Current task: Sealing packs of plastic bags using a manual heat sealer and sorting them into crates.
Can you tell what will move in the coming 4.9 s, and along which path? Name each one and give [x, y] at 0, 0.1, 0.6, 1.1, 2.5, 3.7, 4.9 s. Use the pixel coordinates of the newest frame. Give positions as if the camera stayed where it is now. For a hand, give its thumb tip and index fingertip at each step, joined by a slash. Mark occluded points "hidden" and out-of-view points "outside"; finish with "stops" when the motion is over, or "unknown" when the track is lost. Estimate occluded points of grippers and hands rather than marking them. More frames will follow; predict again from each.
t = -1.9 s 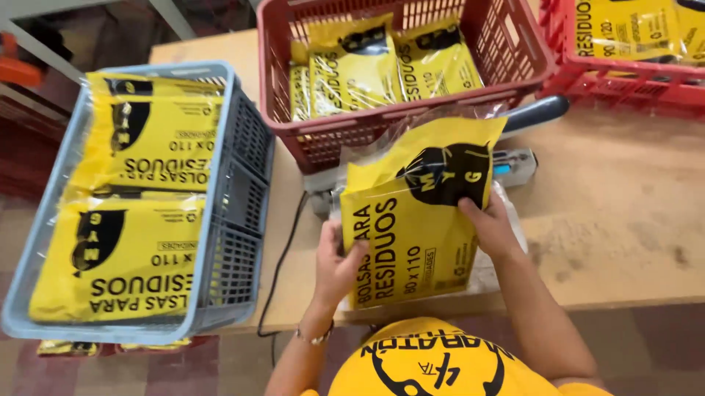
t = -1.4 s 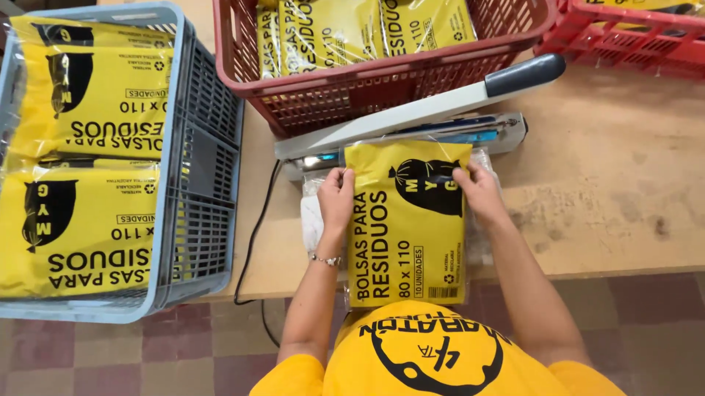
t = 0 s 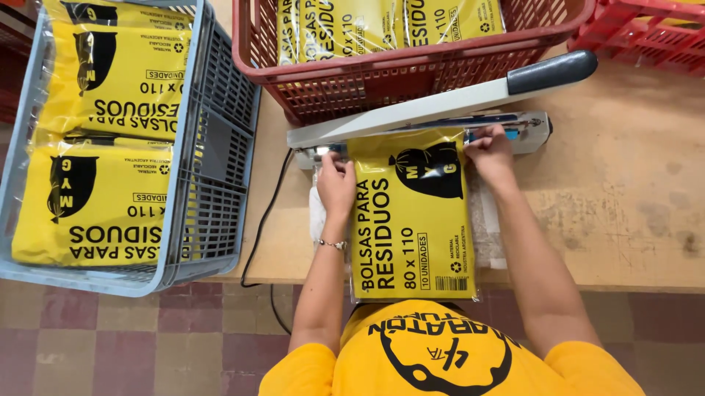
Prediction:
yellow pack of garbage bags: [411, 215] [412, 216] [412, 217] [412, 216] [414, 225] [412, 225] [391, 202]
grey heat sealer lever with black handle: [443, 102] [443, 102] [443, 102] [443, 102] [423, 132] [422, 132] [444, 102]
left hand: [353, 165]/[341, 158] [351, 167]/[343, 160] [347, 163]/[343, 159] [459, 213]/[456, 173] [374, 208]/[351, 186] [376, 200]/[352, 185] [346, 220]/[335, 212]
right hand: [464, 148]/[472, 136] [468, 147]/[475, 139] [466, 151]/[464, 143] [467, 148]/[468, 136] [429, 122]/[446, 115] [427, 120]/[445, 115] [419, 228]/[431, 204]

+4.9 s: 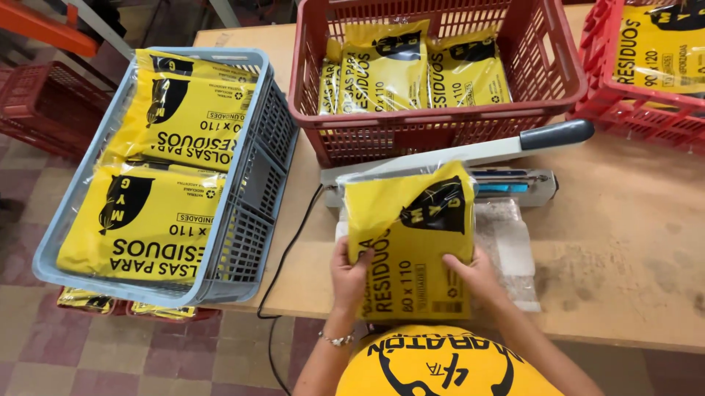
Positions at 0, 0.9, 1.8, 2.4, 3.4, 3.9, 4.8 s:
yellow pack of garbage bags: [409, 242] [461, 76] stops
yellow pack of garbage bags: [187, 121] [181, 119] [144, 35] [433, 236] [435, 261] [433, 259] [436, 252]
left hand: [371, 250]/[362, 241] [188, 154]/[171, 161] [158, 82]/[117, 69] [386, 219]/[378, 202] [380, 204]/[376, 200] [372, 201]/[370, 196] [464, 248]/[452, 211]
right hand: [439, 262]/[450, 241] [494, 41]/[505, 44] [378, 192]/[363, 154] [471, 218]/[479, 206] [488, 194]/[496, 193] [482, 194]/[479, 188] [473, 175]/[473, 170]

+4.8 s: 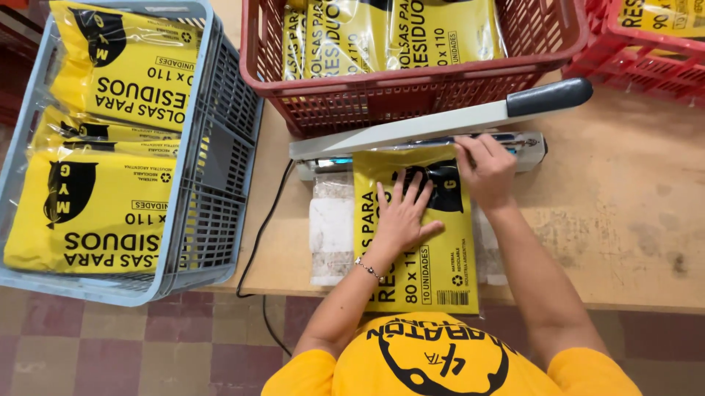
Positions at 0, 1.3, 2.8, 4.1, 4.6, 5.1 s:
yellow pack of garbage bags: [414, 229] [421, 238] [418, 239] outside [352, 37] [352, 37]
yellow pack of garbage bags: [127, 66] [127, 66] [127, 66] [127, 66] [134, 70] outside
grey heat sealer lever with black handle: [442, 121] [424, 145] [423, 146] [444, 127] stops
left hand: [444, 224]/[432, 183] [380, 220]/[356, 202] [385, 220]/[357, 201] [138, 110]/[131, 120] [122, 82]/[111, 86] [22, 112]/[13, 128]
right hand: [454, 145]/[454, 140] [424, 137]/[445, 133] [430, 126]/[444, 133] outside [429, 282]/[400, 274] unknown

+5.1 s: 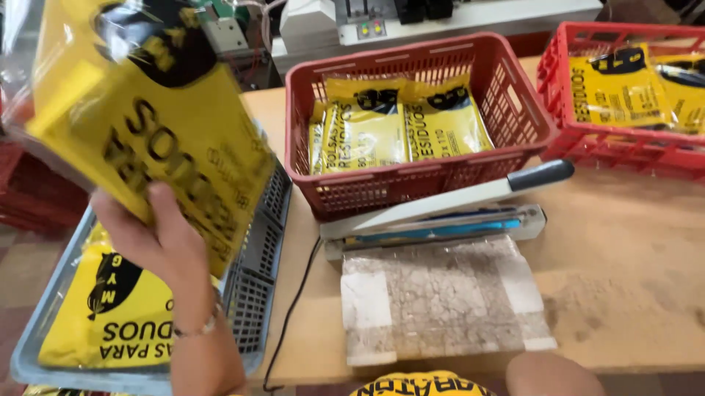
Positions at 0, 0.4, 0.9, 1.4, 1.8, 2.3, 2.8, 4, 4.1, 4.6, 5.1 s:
yellow pack of garbage bags: [154, 126] [437, 280] [435, 301] stops
grey heat sealer lever with black handle: [448, 201] [448, 201] [448, 201] [448, 201] [448, 201] [448, 201] [448, 201] [431, 217] [431, 222] [431, 227] [429, 231]
left hand: [155, 185]/[144, 197] [387, 295]/[383, 280] [381, 248]/[381, 251] [371, 249]/[367, 251] [370, 246]/[365, 251] [372, 249]/[372, 241] [369, 252]/[367, 240] [489, 304]/[483, 261] [489, 305]/[483, 262] [394, 280]/[385, 268] [392, 285]/[372, 274]

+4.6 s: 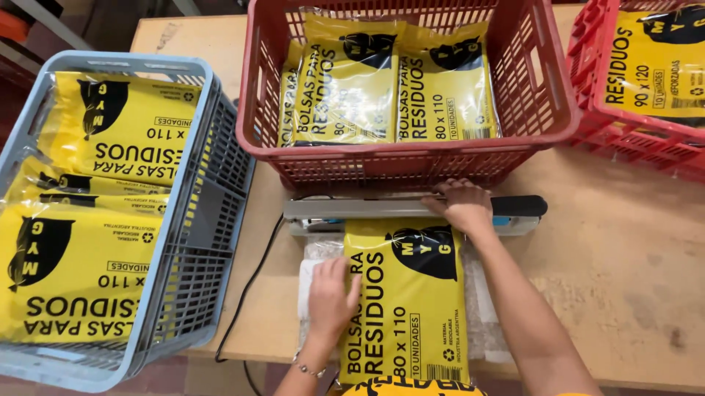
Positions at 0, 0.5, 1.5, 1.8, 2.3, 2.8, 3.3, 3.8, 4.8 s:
yellow pack of garbage bags: [404, 301] [403, 303] [405, 303] [405, 301] [377, 256] [402, 23] [414, 113] stops
yellow pack of garbage bags: [75, 275] [75, 275] [75, 275] [75, 275] [75, 275] [75, 275] [89, 270] [87, 281] outside
grey heat sealer lever with black handle: [415, 207] [414, 209] [415, 198] [429, 185] [437, 174] stops
left hand: [361, 274]/[353, 259] [359, 278]/[340, 262] [373, 278]/[345, 263] [368, 279]/[357, 274] [318, 317]/[298, 309] [141, 292]/[136, 285] [117, 228]/[125, 221] [83, 229]/[78, 237] [4, 251]/[13, 266]
right hand: [422, 200]/[436, 193] [421, 202]/[435, 194] [420, 199]/[435, 191] [430, 204]/[435, 182] [429, 282]/[437, 265] outside [379, 192]/[373, 174] [369, 253]/[360, 236] [222, 312]/[192, 283]

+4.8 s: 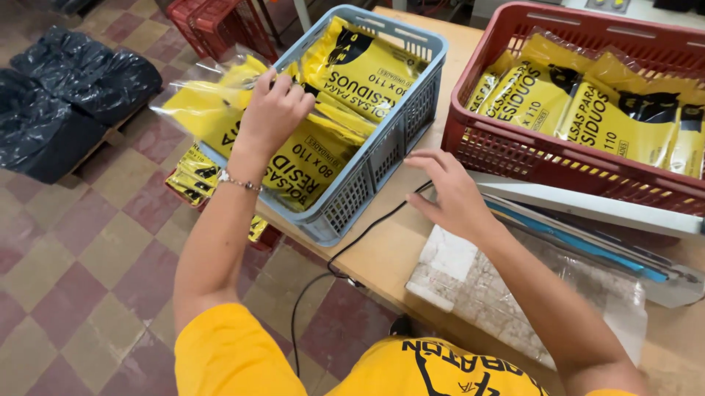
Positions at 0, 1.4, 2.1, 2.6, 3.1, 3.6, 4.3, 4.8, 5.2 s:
yellow pack of garbage bags: [264, 134] [524, 301] [515, 298] [514, 297] [514, 296] [517, 291] [526, 289] [524, 290] [521, 294]
grey heat sealer lever with black handle: [589, 206] [589, 206] [589, 206] [589, 206] [589, 206] [589, 206] [564, 223] [549, 230] [547, 232]
left hand: [301, 97]/[299, 108] [487, 226]/[486, 231] [475, 216]/[472, 211] [473, 214]/[469, 210] [482, 219]/[477, 214] [559, 309]/[564, 266] [559, 310]/[565, 267] [503, 272]/[502, 240] [482, 254]/[468, 236]
right hand: [409, 199]/[408, 165] [597, 282]/[594, 279] [601, 267]/[611, 265] [592, 269]/[592, 257] [593, 267]/[594, 256] [596, 265]/[597, 256] [590, 209]/[604, 224] [578, 213]/[587, 225] [574, 213]/[584, 226]

